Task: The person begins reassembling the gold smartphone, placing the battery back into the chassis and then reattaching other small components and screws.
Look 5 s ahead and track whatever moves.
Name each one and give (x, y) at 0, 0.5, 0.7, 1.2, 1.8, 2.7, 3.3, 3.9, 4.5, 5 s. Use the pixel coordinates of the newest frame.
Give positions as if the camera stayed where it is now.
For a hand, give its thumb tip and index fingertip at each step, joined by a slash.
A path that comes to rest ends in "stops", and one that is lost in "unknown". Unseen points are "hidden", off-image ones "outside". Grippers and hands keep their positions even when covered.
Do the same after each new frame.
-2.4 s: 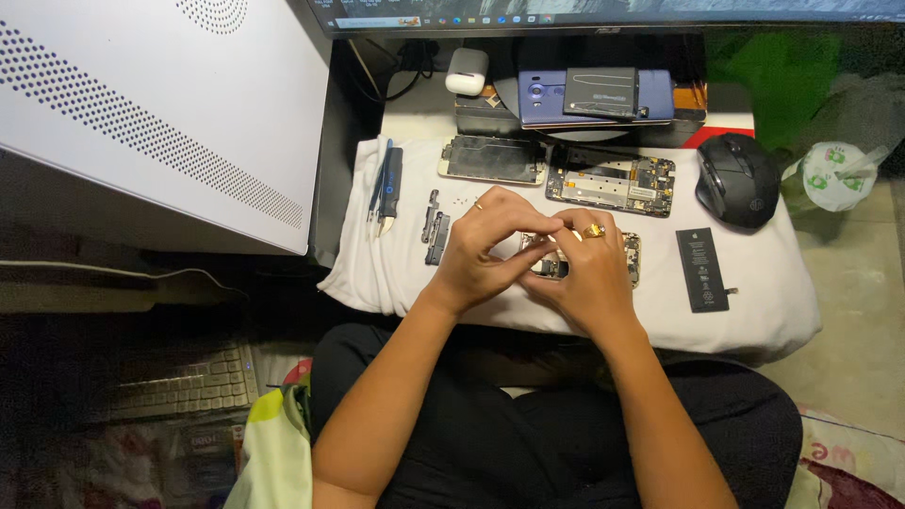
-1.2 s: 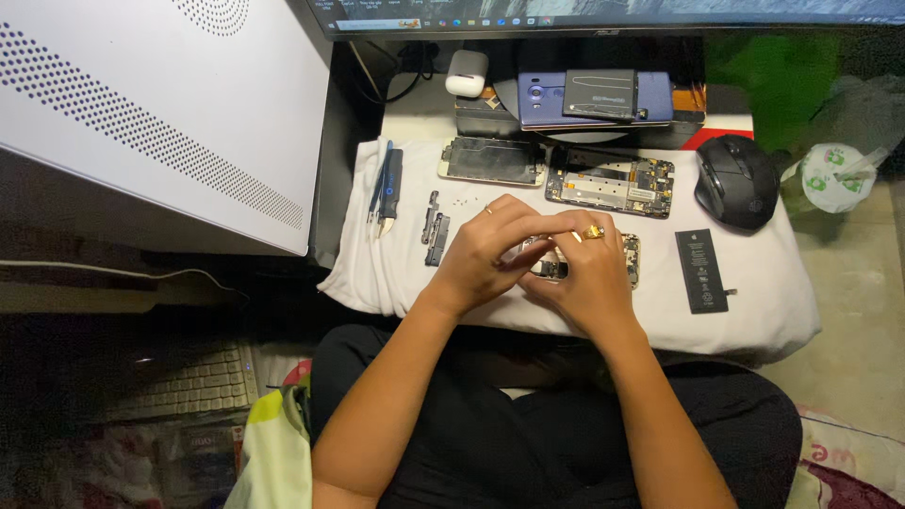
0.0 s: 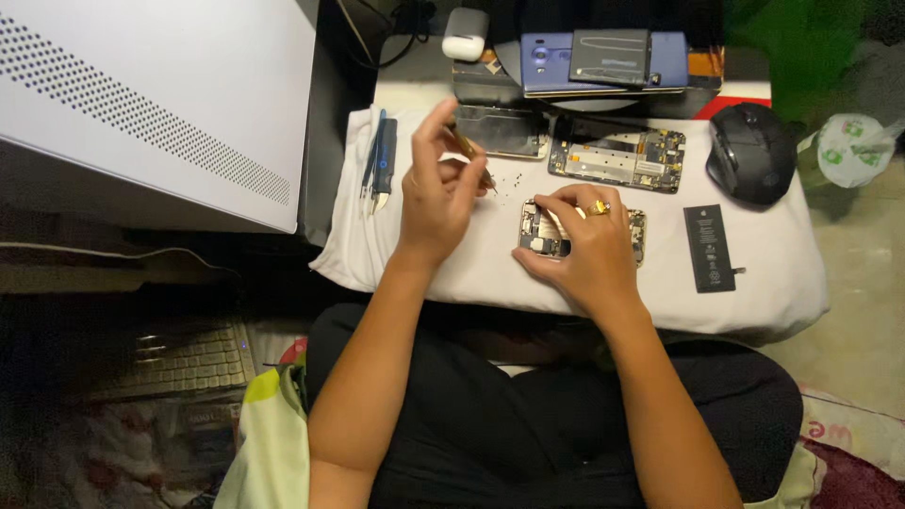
gold precision screwdriver: (471, 156) (480, 154) (482, 154) (505, 169) (513, 174) (512, 173) (516, 175) (518, 179) stops
left hand: (476, 160)/(446, 104) (490, 163)/(469, 115) (492, 163)/(469, 112) (510, 173)/(476, 120) (521, 182)/(492, 127) (517, 180)/(487, 126) (521, 182)/(490, 127) (524, 186)/(498, 130) (531, 192)/(511, 139) (532, 194)/(516, 142)
right hand: (522, 251)/(539, 205) (518, 250)/(536, 200) (522, 244)/(537, 203) (540, 221)/(546, 206) (541, 219)/(548, 216) (542, 217)/(551, 221) (544, 218)/(553, 220) (543, 217)/(551, 220) (541, 218)/(552, 222) (528, 228)/(544, 209)

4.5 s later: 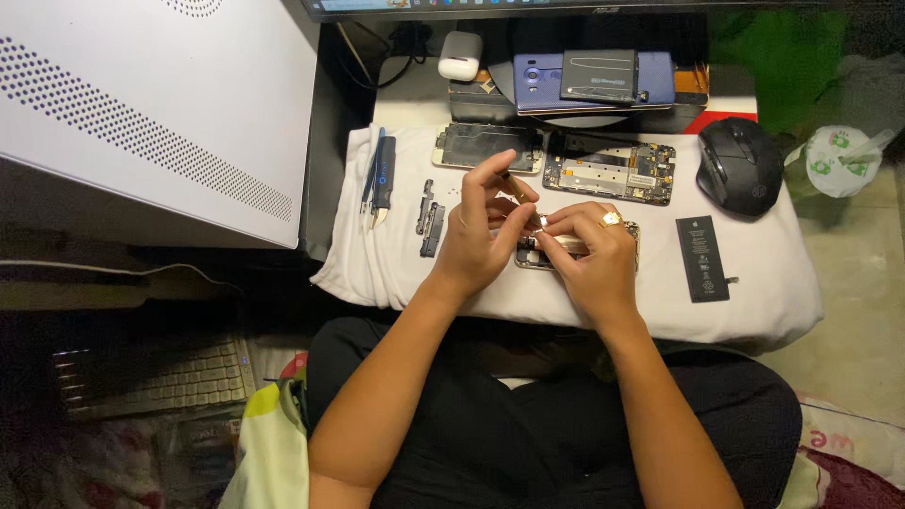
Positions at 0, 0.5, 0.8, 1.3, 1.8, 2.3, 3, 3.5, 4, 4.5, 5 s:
gold precision screwdriver: (518, 194) (518, 196) (506, 192) (513, 198) (520, 201) hidden hidden (524, 210) (524, 213) hidden hidden
left hand: (525, 206)/(505, 155) (527, 208)/(510, 157) (510, 197)/(498, 152) (520, 203)/(514, 162) (527, 209)/(528, 168) (535, 211)/(549, 189) (539, 211)/(543, 191) (538, 209)/(541, 191) (542, 213)/(542, 193) (542, 214)/(544, 200) (543, 215)/(544, 201)
right hand: (536, 231)/(546, 235) (523, 240)/(539, 222) (516, 268)/(536, 214) (515, 263)/(534, 215) stops

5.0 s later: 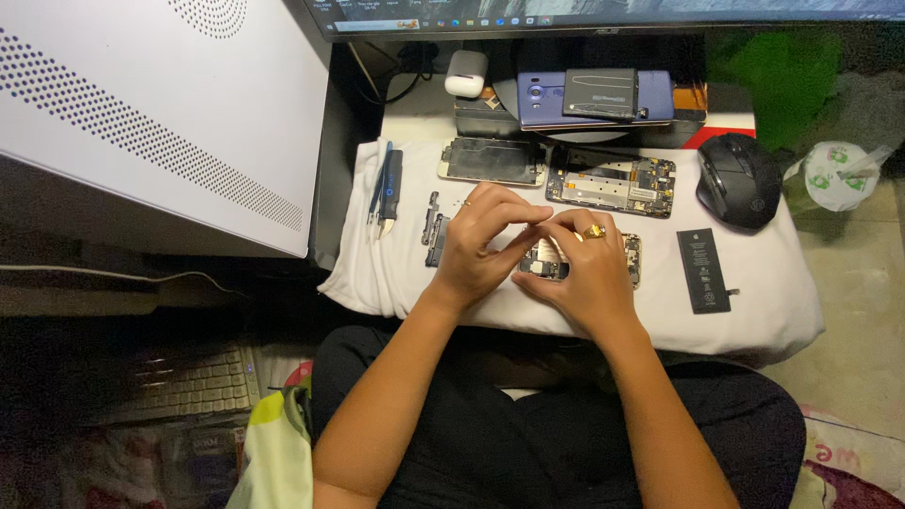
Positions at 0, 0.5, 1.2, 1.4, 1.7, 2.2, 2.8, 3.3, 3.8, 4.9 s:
gold precision screwdriver: hidden hidden hidden hidden (496, 188) (475, 173) (491, 168) (504, 165) (471, 185) (498, 206)
left hand: (546, 226)/(547, 212) (541, 224)/(549, 212) (545, 227)/(565, 203) (541, 225)/(556, 185) (499, 197)/(488, 151) (488, 185)/(472, 137) (667, 169)/(679, 113) (516, 178)/(501, 146) (478, 196)/(464, 156) (509, 208)/(477, 162)
right hand: (518, 275)/(537, 232) (518, 273)/(539, 231) (520, 272)/(541, 235) (519, 274)/(539, 231) (518, 275)/(538, 227) (519, 273)/(540, 224) (667, 276)/(707, 232) (535, 266)/(555, 223) (504, 278)/(521, 228) (524, 250)/(535, 248)

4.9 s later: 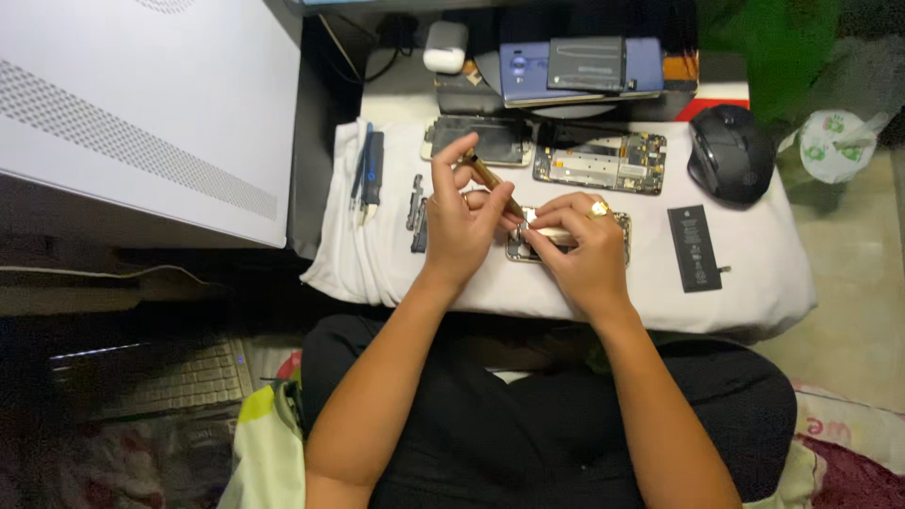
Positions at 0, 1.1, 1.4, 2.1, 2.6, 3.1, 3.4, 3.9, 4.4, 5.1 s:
gold precision screwdriver: (495, 184) (499, 188) (505, 189) (507, 192) (489, 182) (486, 183) (506, 199) (509, 203) hidden hidden
left hand: (506, 185)/(471, 136) (508, 191)/(480, 143) (515, 196)/(490, 147) (521, 201)/(500, 151) (495, 183)/(465, 136) (496, 189)/(470, 143) (519, 206)/(511, 164) (520, 207)/(521, 170) (524, 212)/(530, 180) (529, 212)/(531, 195)
right hand: (522, 230)/(534, 227) (526, 226)/(536, 230) (527, 227)/(537, 230) (526, 227)/(539, 233) (501, 257)/(524, 212) (505, 262)/(525, 210) (504, 257)/(523, 212) (504, 257)/(520, 212) (504, 255)/(523, 211) (505, 258)/(524, 223)

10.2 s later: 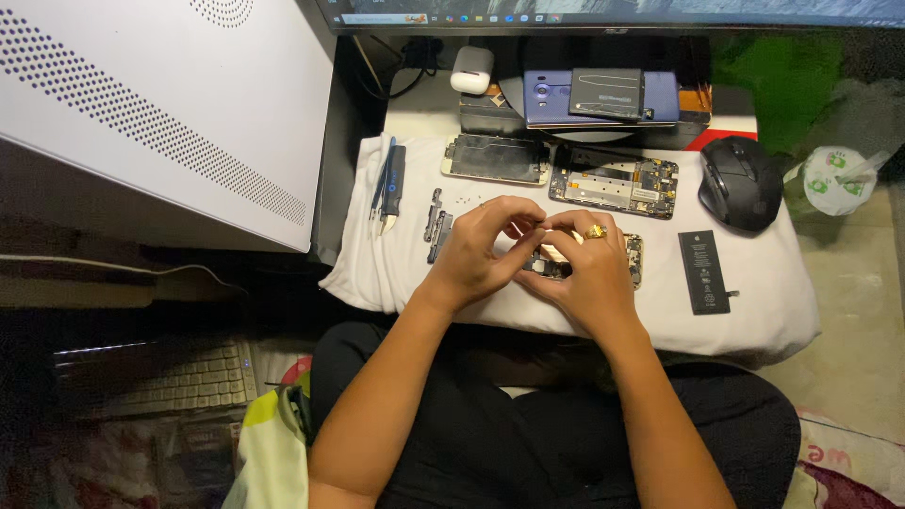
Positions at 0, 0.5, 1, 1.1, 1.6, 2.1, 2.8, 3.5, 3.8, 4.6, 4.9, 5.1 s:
gold precision screwdriver: hidden (531, 217) (472, 182) (476, 183) (483, 187) (494, 193) (512, 204) (512, 201) (512, 200) (521, 206) stops
left hand: (542, 231)/(543, 215) (535, 232)/(540, 194) (481, 186)/(465, 142) (483, 187)/(469, 144) (491, 194)/(479, 149) (502, 192)/(475, 150) (518, 201)/(493, 157) (519, 201)/(494, 156) (520, 202)/(496, 157) (532, 217)/(515, 169) (527, 213)/(512, 166) (528, 215)/(518, 173)
right hand: (519, 269)/(538, 247) (517, 271)/(535, 243) (519, 275)/(533, 243) (520, 275)/(534, 243) (518, 276)/(539, 240) (551, 237)/(547, 227) (541, 242)/(546, 235) (540, 243)/(549, 245) (541, 242)/(549, 246) (540, 243)/(550, 245) (521, 261)/(541, 234) (519, 265)/(539, 235)

